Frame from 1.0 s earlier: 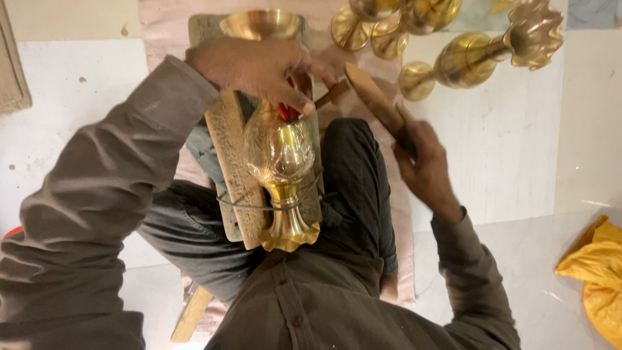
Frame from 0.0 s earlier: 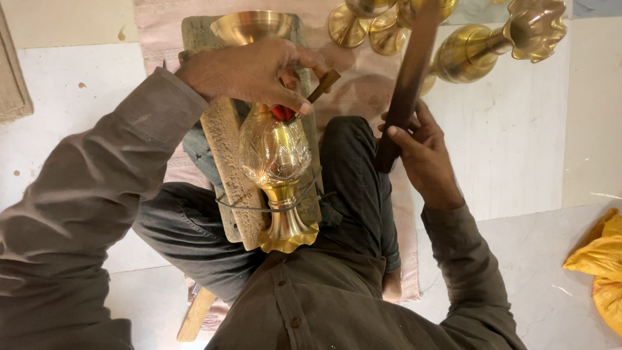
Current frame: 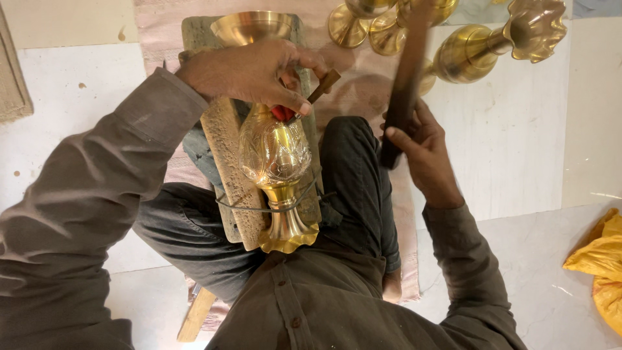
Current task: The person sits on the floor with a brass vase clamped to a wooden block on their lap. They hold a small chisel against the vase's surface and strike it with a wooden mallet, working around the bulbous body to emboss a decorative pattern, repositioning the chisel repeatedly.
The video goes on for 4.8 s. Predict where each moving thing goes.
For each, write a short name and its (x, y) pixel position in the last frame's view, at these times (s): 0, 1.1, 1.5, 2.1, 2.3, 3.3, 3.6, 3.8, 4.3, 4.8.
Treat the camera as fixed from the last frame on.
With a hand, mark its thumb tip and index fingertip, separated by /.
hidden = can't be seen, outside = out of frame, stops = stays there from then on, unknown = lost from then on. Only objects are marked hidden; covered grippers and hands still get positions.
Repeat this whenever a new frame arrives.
small metal chisel: (317, 93) (319, 100) (319, 102) (284, 44) (266, 69) (286, 94) stops
wooden stick mallet: (407, 84) (402, 85) (404, 86) (363, 121) (336, 142) (365, 53) (341, 80) (368, 51) (344, 78) (357, 66)
left hand: (309, 114)/(324, 75) (310, 119)/(327, 82) (307, 121)/(328, 84) (283, 71)/(295, 35) (270, 84)/(278, 51) (284, 111)/(284, 72) (284, 111)/(290, 74) (285, 112)/(291, 73) (286, 111)/(291, 75) (285, 111)/(294, 78)
right hand: (386, 138)/(394, 97) (383, 138)/(392, 98) (384, 139)/(393, 101) (371, 159)/(373, 123) (357, 171)/(351, 135) (373, 107)/(369, 66) (373, 110)/(371, 68) (370, 108)/(367, 66) (373, 111)/(370, 72) (372, 109)/(377, 62)

